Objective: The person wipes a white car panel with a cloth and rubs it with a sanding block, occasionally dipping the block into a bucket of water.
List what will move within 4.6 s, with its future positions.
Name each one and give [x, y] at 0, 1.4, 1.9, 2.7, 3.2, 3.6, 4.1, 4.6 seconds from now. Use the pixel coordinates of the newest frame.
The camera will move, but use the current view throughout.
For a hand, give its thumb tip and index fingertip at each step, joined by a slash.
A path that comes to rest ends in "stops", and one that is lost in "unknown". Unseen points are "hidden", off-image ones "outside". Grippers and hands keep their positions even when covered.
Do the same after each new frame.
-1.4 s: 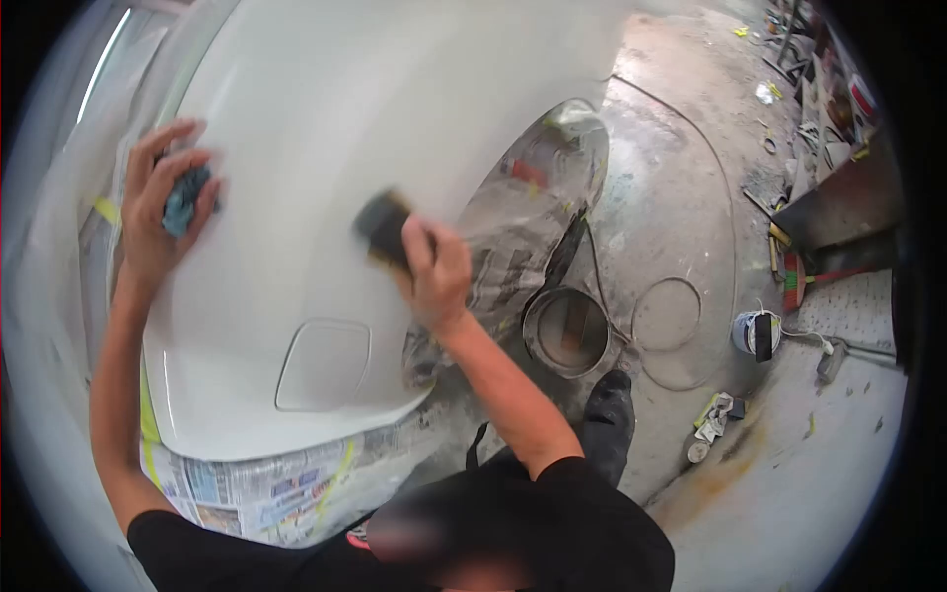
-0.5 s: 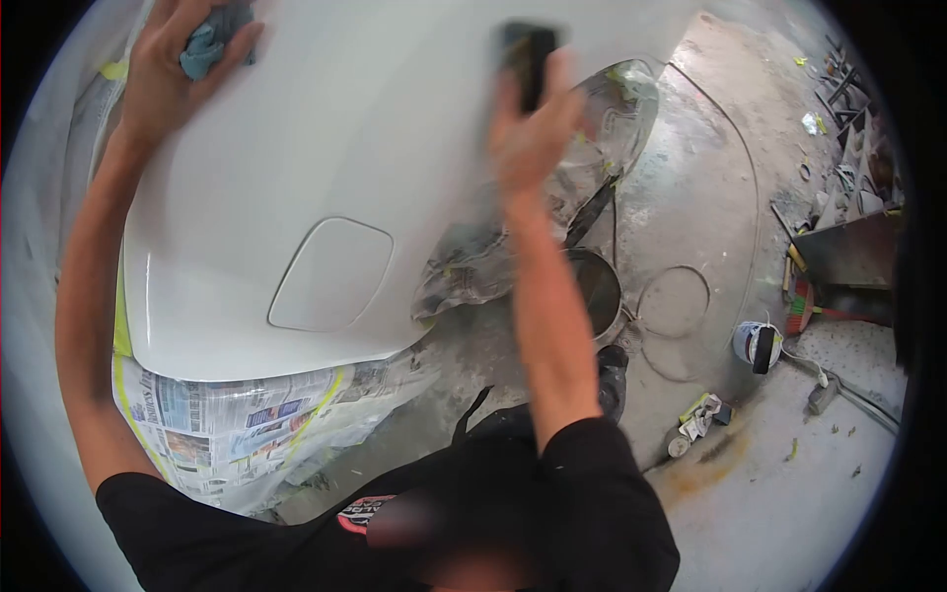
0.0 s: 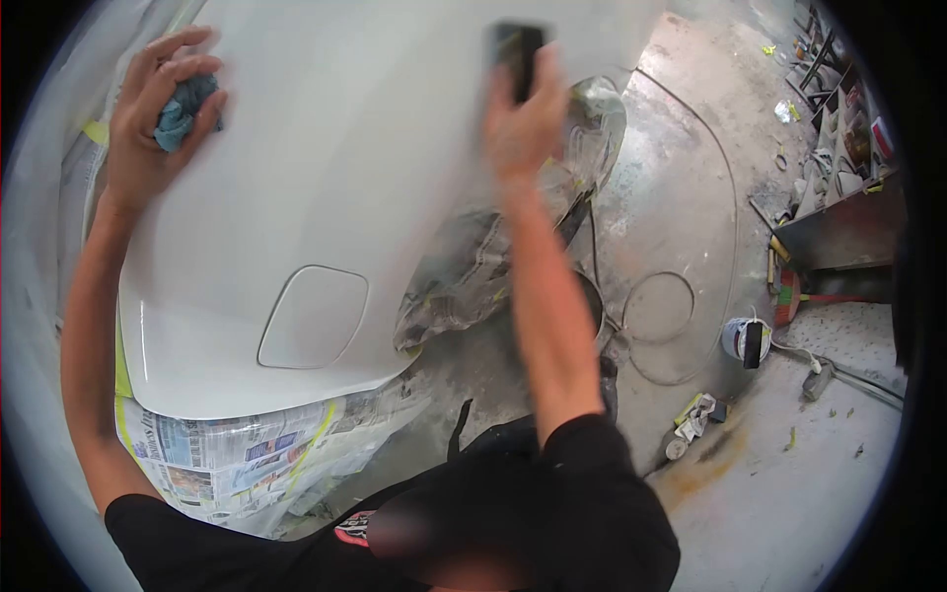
black sanding block: [518, 61] outside outside outside [436, 54] [346, 194] [468, 84] [541, 33]
left hand: [205, 88]/[208, 62] [207, 91]/[201, 70] [203, 96]/[203, 68] [204, 94]/[208, 65] [205, 87]/[206, 60] [214, 99]/[185, 112] [200, 100]/[182, 106] [200, 80]/[182, 85]
right hand: [492, 71]/[546, 49] outside outside outside [424, 82]/[462, 29] [359, 203]/[356, 180] [441, 106]/[496, 64] [514, 38]/[571, 24]

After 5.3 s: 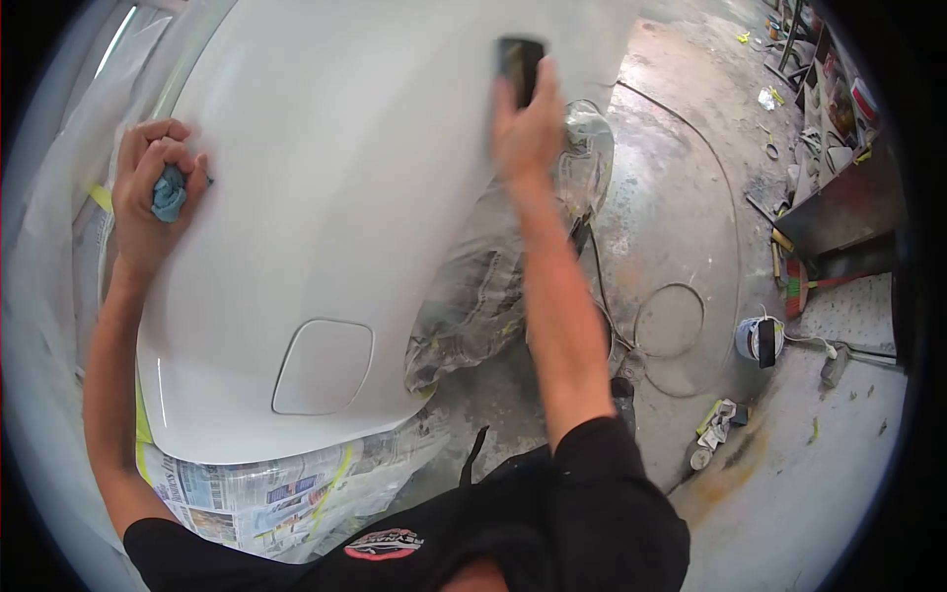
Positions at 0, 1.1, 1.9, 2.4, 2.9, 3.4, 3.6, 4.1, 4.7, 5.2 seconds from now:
black sanding block: [519, 71] [474, 114] [460, 32] [437, 101] [447, 144] [456, 171] [446, 181] [491, 132] [532, 28] [520, 5]
right hand: [497, 84]/[550, 58] [462, 138]/[504, 90] [443, 51]/[486, 6] [429, 123]/[463, 80] [430, 170]/[472, 128] [442, 188]/[483, 155] [438, 201]/[468, 163] [475, 149]/[519, 113] [516, 30]/[556, 6] [490, 18]/outside

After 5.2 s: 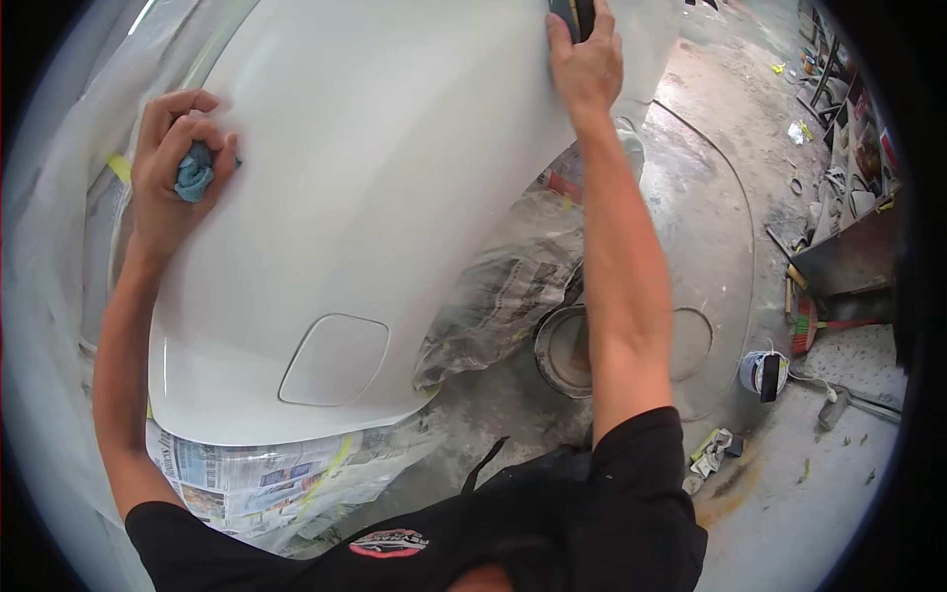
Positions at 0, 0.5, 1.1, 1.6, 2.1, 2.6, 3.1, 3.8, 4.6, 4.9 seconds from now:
black sanding block: [574, 16] [571, 32] [420, 240] [436, 246] [475, 219] [456, 190] [473, 158] [610, 80] [533, 22] [387, 239]
right hand: [542, 26]/[589, 6] [550, 42]/[596, 17] [409, 261]/[437, 237] [420, 265]/[459, 236] [446, 238]/[497, 203] [448, 208]/[485, 167] [460, 187]/[507, 135] [592, 81]/[631, 84] [511, 40]/[563, 3] [399, 251]/[396, 225]

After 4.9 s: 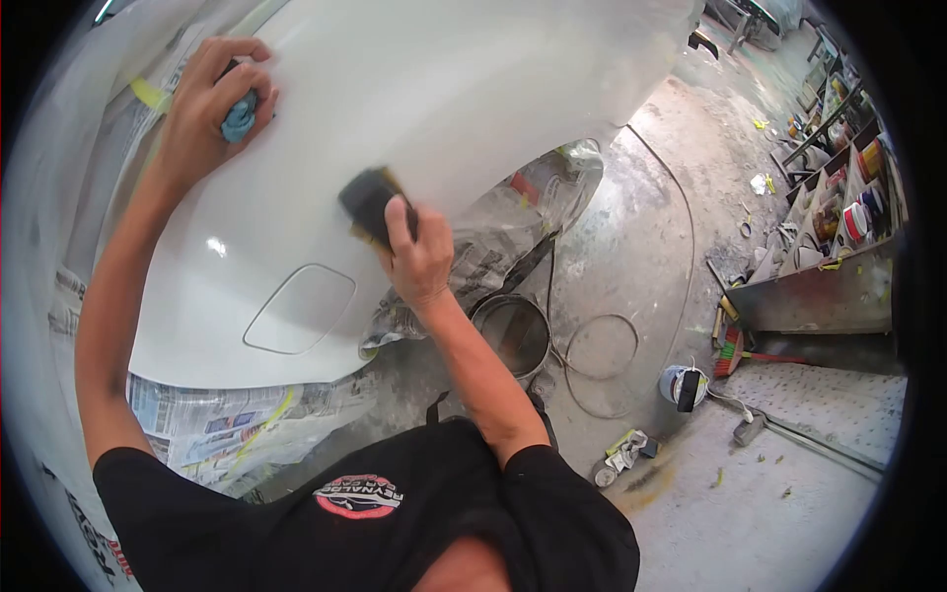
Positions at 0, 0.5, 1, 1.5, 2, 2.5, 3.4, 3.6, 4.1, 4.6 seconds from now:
black sanding block: [379, 207] [334, 247] [403, 224] [450, 193] [526, 137] [513, 101] [514, 99] [563, 97] [589, 141] [573, 215]
blue cloth: [240, 117] [241, 131] [235, 123] [233, 108] [231, 116] [235, 115] [238, 116] [237, 115] [237, 114] [358, 206]
left hand: [265, 89]/[254, 87] [263, 94]/[250, 97] [266, 93]/[249, 96] [264, 81]/[260, 73] [261, 85]/[256, 82] [265, 91]/[261, 86] [267, 90]/[263, 84] [264, 88]/[261, 84] [267, 87]/[269, 75] [405, 238]/[402, 234]
right hand: [385, 219]/[392, 197] [347, 238]/[350, 222] [399, 238]/[425, 221] [435, 209]/[474, 190] [507, 145]/[553, 131] [496, 119]/[537, 96] [497, 116]/[538, 93] [543, 97]/[593, 94] [575, 141]/[604, 139] [583, 488]/[601, 491]

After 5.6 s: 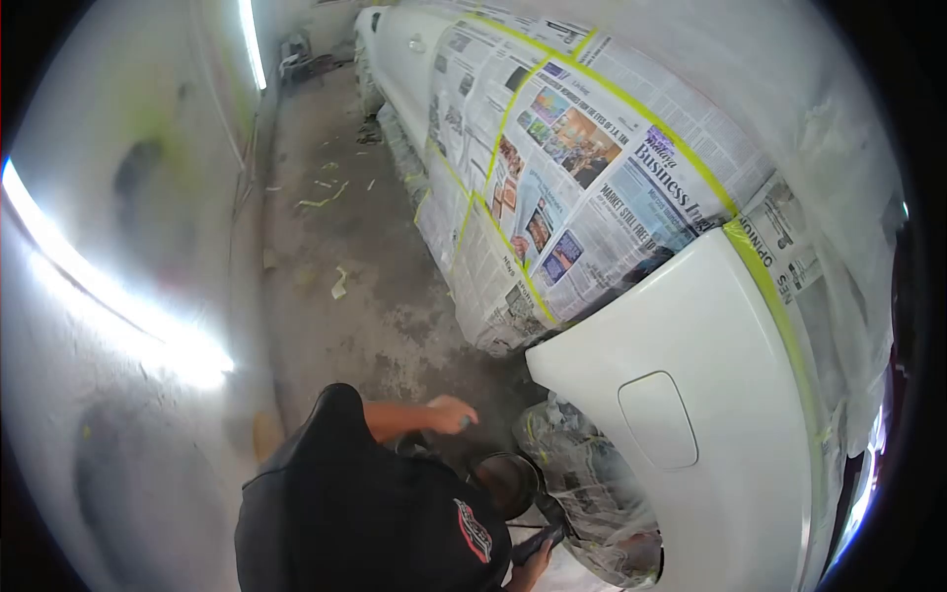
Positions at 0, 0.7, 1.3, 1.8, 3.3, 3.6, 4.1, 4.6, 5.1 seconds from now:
black sanding block: [536, 545] [557, 547] [468, 479] [409, 424] [271, 342] [286, 250] [368, 144] [390, 163] [410, 257]
blue cloth: [465, 422] [539, 538] [456, 483] [402, 441] [265, 349] [286, 258] [357, 150] [373, 163] [397, 248]
left hand: [458, 429]/[476, 421] [533, 553]/[570, 537] [568, 488]/[566, 481] [411, 423]/[390, 415] [271, 330]/[260, 345] [283, 239]/[279, 257] [365, 137]/[372, 138] [388, 146]/[404, 148] [408, 249]/[434, 247]
right hand: [555, 539]/[543, 536] [585, 554]/[554, 535] [733, 428]/[746, 393] [659, 400]/[651, 386] [461, 285]/[463, 291] [388, 201]/[394, 209] [388, 152]/[390, 157] [400, 163]/[401, 173] [410, 255]/[433, 261]

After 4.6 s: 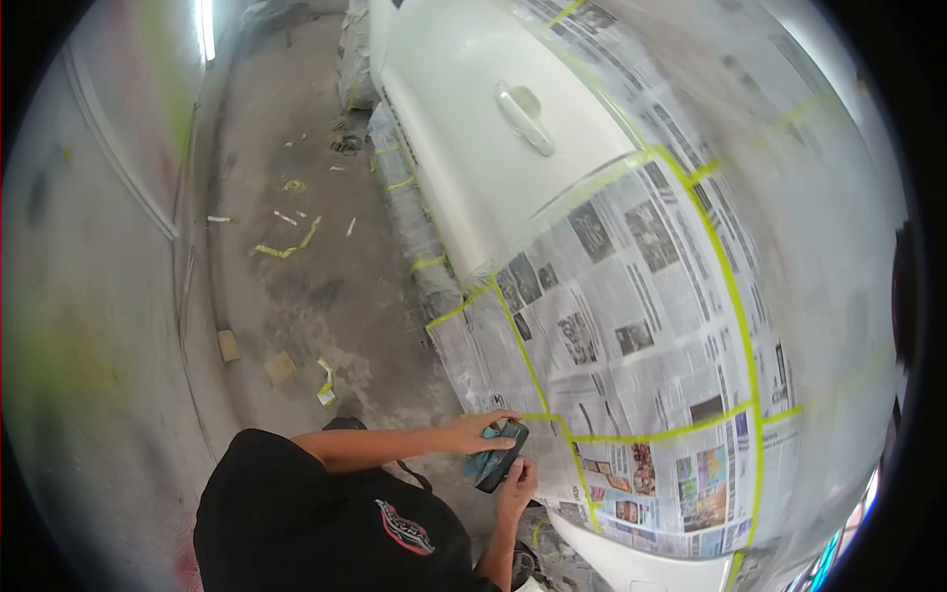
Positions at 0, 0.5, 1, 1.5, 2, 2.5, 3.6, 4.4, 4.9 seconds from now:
black sanding block: [503, 456] [537, 580] outside outside [520, 590] hidden outside outside outside
blue cloth: [479, 459] [526, 575] outside outside [524, 584] [494, 554] outside outside outside
left hand: [510, 445]/[517, 418] [538, 577]/[555, 563] outside outside [532, 589]/[529, 578] [493, 555]/[500, 552] outside outside outside
right hand: [519, 459]/[513, 461] [540, 583]/[554, 575] outside outside [523, 587]/outside [488, 563]/[482, 573] outside outside outside

